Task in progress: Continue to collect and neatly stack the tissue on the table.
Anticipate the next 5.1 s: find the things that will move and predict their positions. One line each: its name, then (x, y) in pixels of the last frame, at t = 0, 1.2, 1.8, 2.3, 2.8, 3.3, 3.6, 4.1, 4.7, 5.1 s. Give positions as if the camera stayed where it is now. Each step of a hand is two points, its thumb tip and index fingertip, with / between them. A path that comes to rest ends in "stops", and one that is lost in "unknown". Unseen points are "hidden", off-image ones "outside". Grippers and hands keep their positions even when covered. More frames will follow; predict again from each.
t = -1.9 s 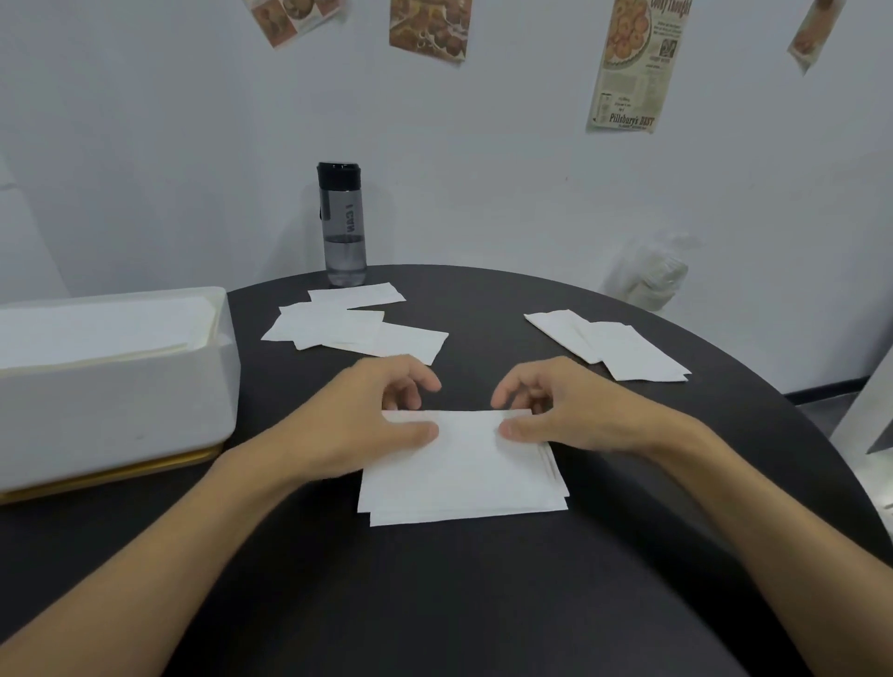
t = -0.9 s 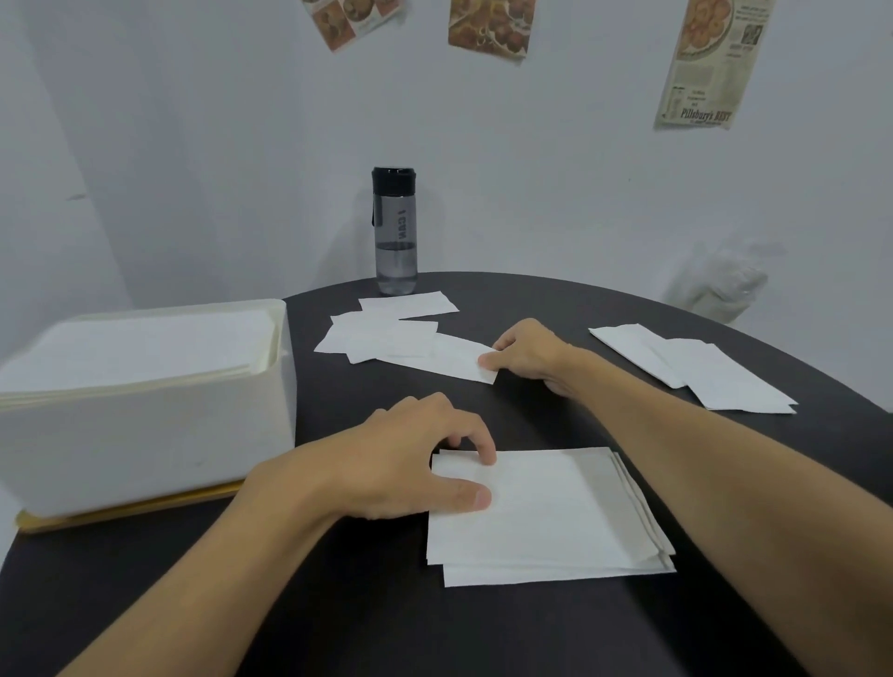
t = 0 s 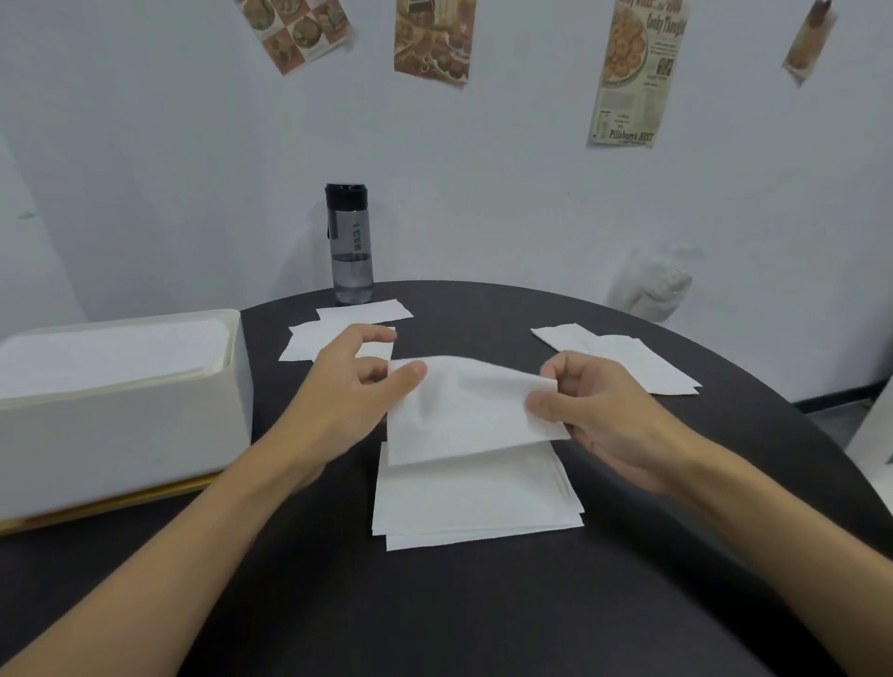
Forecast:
white tissue: (472, 409) (506, 483) (506, 483) (506, 483) (506, 483) (506, 483) hidden hidden hidden hidden
white tissue: (642, 363) (642, 363) (642, 363) (625, 360) (509, 359) (491, 407) (509, 483) (514, 485) stops
white tissue: hidden hidden hidden hidden hidden (661, 369) (661, 369) (661, 369) (631, 363) (620, 355)
left hand: (420, 360)/(401, 335) (465, 482)/(468, 449) (466, 480)/(470, 448) (467, 478)/(473, 448) (452, 390)/(424, 323) (437, 373)/(425, 338) (450, 410)/(452, 374) (498, 519)/(506, 432) (495, 497)/(503, 451) (498, 499)/(500, 451)
right hand: (526, 406)/(538, 396) (640, 385)/(641, 397) (606, 380)/(625, 376) (639, 380)/(639, 390) (580, 358)/(571, 363) (540, 382)/(539, 355) (538, 422)/(533, 434) (529, 424)/(531, 433) (641, 392)/(658, 405) (654, 365)/(646, 366)

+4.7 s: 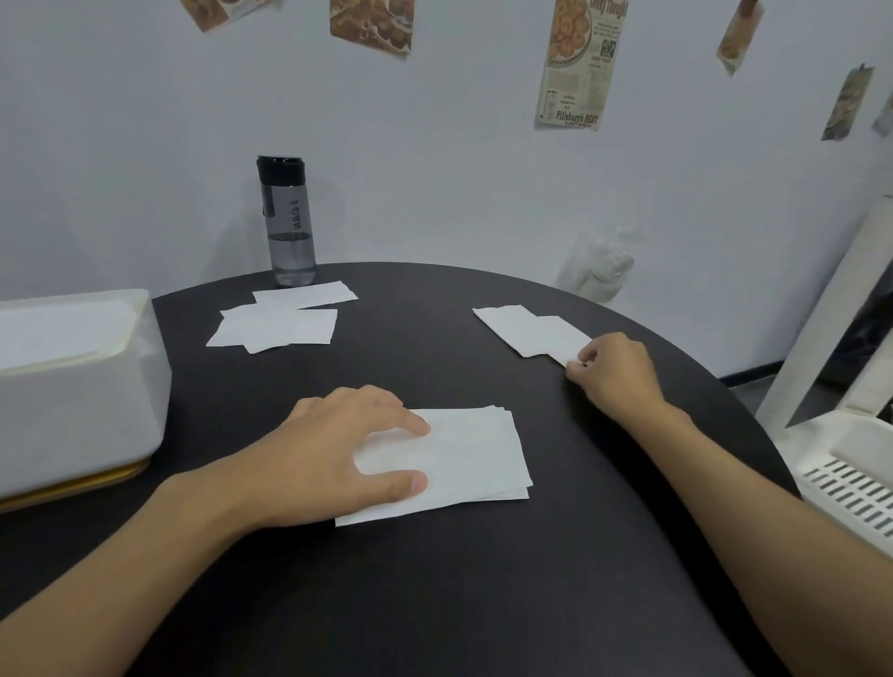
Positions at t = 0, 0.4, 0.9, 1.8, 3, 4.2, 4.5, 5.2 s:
white tissue: (564, 339) (554, 332) (442, 342) (427, 448) (432, 456) stops
white tissue: (511, 327) (511, 327) (511, 327) (511, 327) (515, 325) (433, 342) (414, 349) (421, 447)
left hand: (426, 476)/(437, 430) (427, 478)/(434, 430) (386, 364)/(349, 292) (402, 450)/(406, 387) (410, 457)/(415, 421) (352, 344)/(341, 322) (364, 340)/(341, 314) (411, 432)/(409, 392)
right hand: (577, 368)/(591, 380) (588, 341)/(581, 343) (512, 333)/(512, 333) (457, 428)/(450, 413) (530, 341)/(550, 340) (482, 336)/(477, 320) (480, 348)/(471, 326) (483, 386)/(463, 357)

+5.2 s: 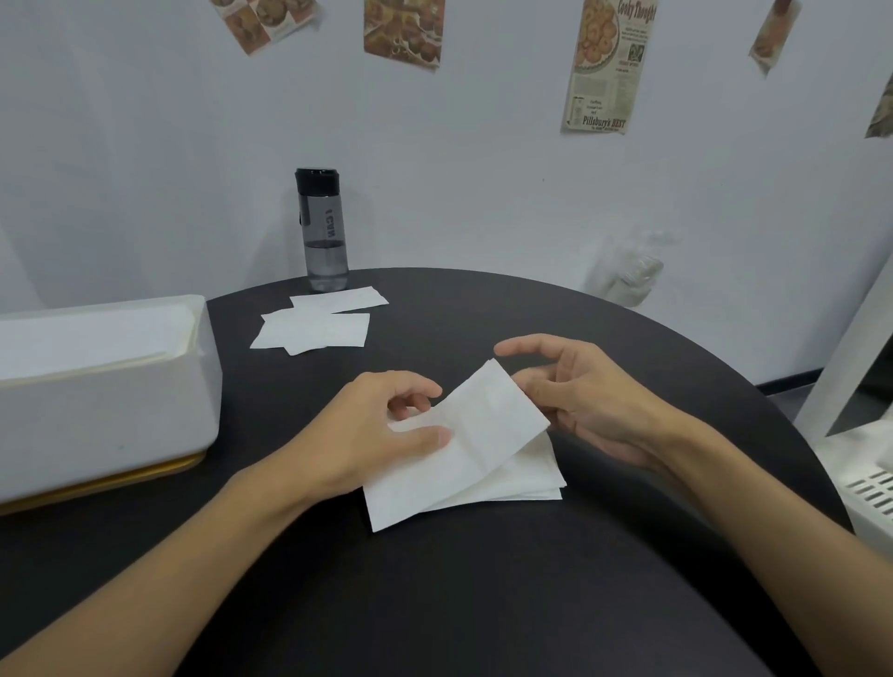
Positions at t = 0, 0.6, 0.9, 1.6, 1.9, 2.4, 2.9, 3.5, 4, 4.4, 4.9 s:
white tissue: (460, 444) (460, 456) (461, 457) (469, 387) (457, 430) (449, 456) (412, 457) stops
white tissue: (326, 331) (326, 331) (326, 331) (326, 331) (326, 331) (326, 331) (326, 331) (319, 331) (347, 311) (393, 323) (413, 383)
left hand: (447, 431)/(444, 393) (444, 442)/(447, 395) (444, 442)/(447, 395) (417, 377)/(413, 358) (405, 397)/(411, 370) (428, 465)/(427, 426) (380, 457)/(383, 420) (382, 451)/(387, 413) (374, 398)/(369, 364) (346, 313)/(324, 282) (371, 340)/(357, 305)
right hand: (515, 388)/(495, 359) (508, 383)/(495, 392) (502, 389)/(495, 406) (521, 351)/(524, 365) (506, 400)/(508, 368) (470, 441)/(469, 394) (391, 358)/(387, 342) (358, 334)/(355, 337) (414, 294)/(407, 301) (477, 310)/(471, 318) (479, 375)/(467, 358)

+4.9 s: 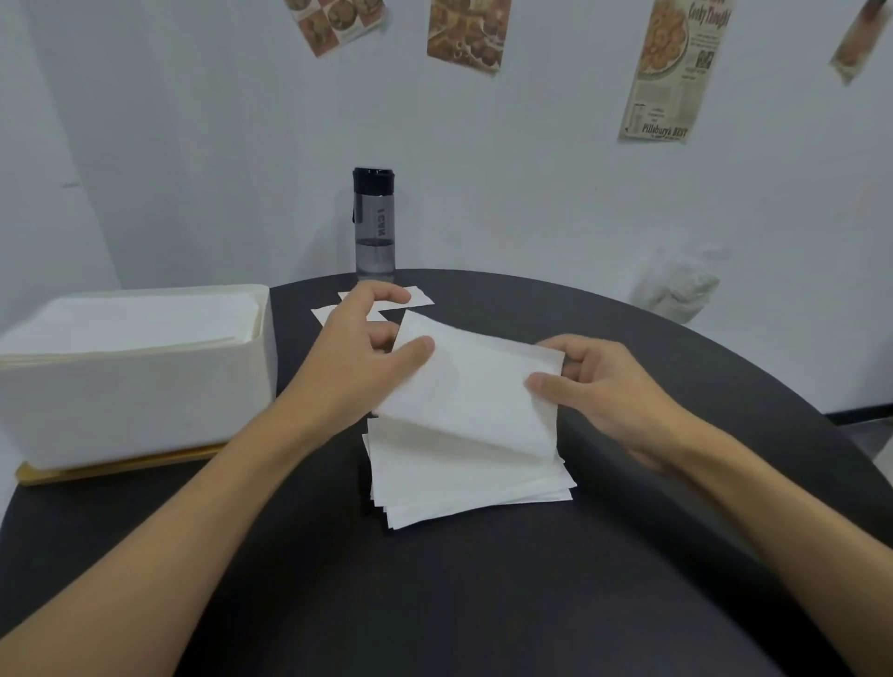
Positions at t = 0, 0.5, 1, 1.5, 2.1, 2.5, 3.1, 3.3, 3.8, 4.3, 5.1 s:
white tissue: (472, 385) (478, 451) (452, 452) (452, 452) (452, 452) (452, 452) (452, 452) (452, 452) (452, 452) hidden hidden
white tissue: (329, 314) (329, 314) (329, 314) (351, 322) (417, 348) (416, 346) (446, 326) (461, 325) (462, 375) (448, 444) (441, 416)
left hand: (428, 338)/(417, 303) (476, 455)/(484, 410) (441, 474)/(466, 422) (422, 473)/(451, 420) (423, 475)/(455, 423) (421, 480)/(457, 429) (430, 457)/(440, 407) (427, 344)/(394, 286) (428, 355)/(422, 308) (420, 405)/(428, 382) (456, 466)/(472, 415)
right hand: (533, 381)/(521, 364) (506, 442)/(494, 400) (451, 348)/(435, 344) (395, 343)/(377, 328) (453, 374)/(463, 374) (432, 374)/(436, 367) (502, 322)/(492, 323) (518, 324)/(503, 318) (521, 354)/(522, 320) (493, 419)/(493, 419) (489, 389)/(483, 374)

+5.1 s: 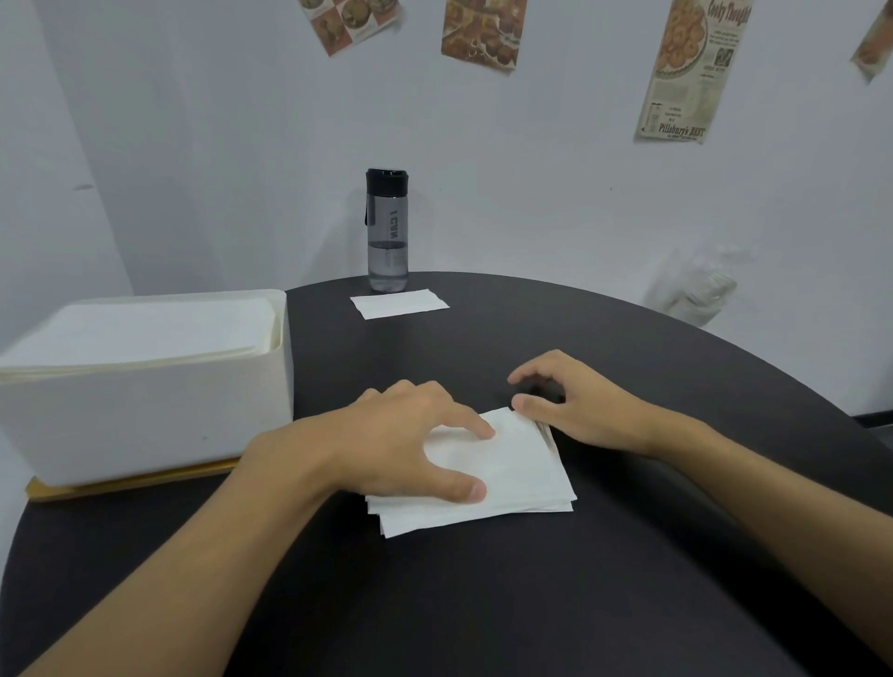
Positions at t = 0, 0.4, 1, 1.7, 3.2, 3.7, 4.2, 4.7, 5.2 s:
white tissue: (399, 303) (399, 303) (395, 299) (398, 295) (537, 391) (570, 364) (547, 473) (550, 487) hidden
stack of white tissues: (488, 475) (488, 475) (488, 475) (488, 475) (488, 475) (488, 475) (488, 475) (517, 508) (524, 403)
left hand: (485, 483)/(499, 428) (441, 439)/(461, 391) (443, 437)/(462, 390) (441, 441)/(462, 391) (521, 509)/(531, 445) (503, 481)/(482, 415) (487, 465)/(491, 421) (492, 473)/(493, 401) (483, 366)/(430, 318)
right hand: (512, 400)/(505, 383) (443, 331)/(442, 314) (416, 317)/(422, 306) (422, 312)/(433, 331) (544, 385)/(545, 343) (584, 369)/(583, 361) (540, 476)/(537, 422) (511, 497)/(514, 454) (530, 408)/(538, 370)

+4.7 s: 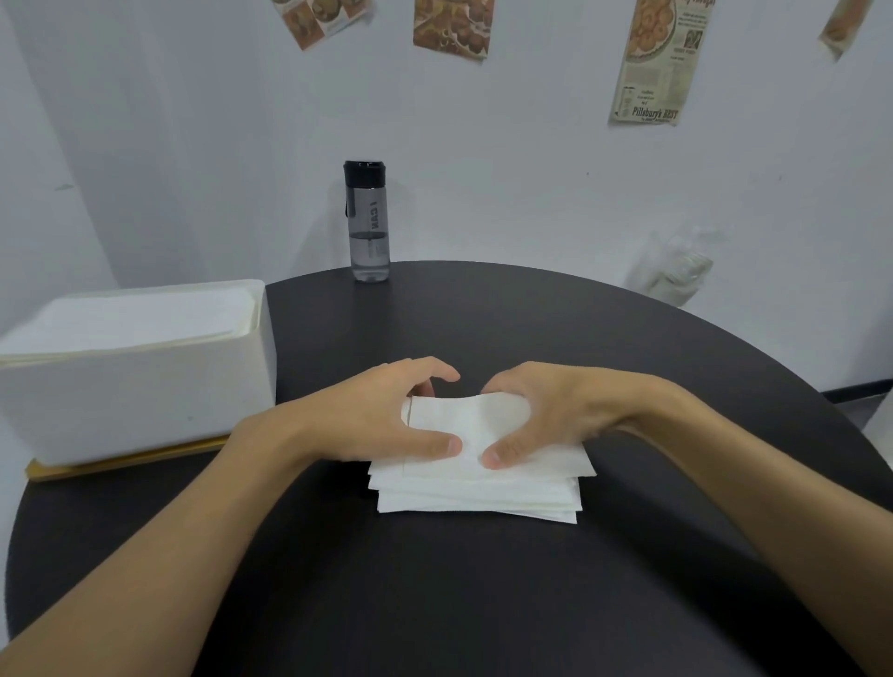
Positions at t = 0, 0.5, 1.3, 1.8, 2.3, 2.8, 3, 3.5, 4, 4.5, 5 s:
stack of white tissues: (480, 468) (488, 372) (502, 335) (515, 348) (516, 347) (519, 350) (520, 349) (517, 356) (501, 348) (502, 368) (504, 365)
left hand: (461, 440)/(464, 375) (449, 342)/(402, 301) (475, 332)/(453, 289) (494, 352)/(446, 268) (492, 357)/(460, 281) (508, 356)/(446, 260) (505, 348)/(438, 249) (509, 362)/(464, 282) (464, 354)/(472, 321) (461, 357)/(445, 332) (462, 360)/(458, 314)
right hand: (478, 460)/(484, 424) (495, 379)/(504, 345) (500, 341)/(515, 287) (511, 331)/(559, 242) (529, 314)/(519, 264) (518, 327)/(568, 236) (514, 325)/(565, 245) (517, 332)/(538, 265) (532, 359)/(523, 321) (524, 378)/(518, 335) (521, 361)/(521, 310)

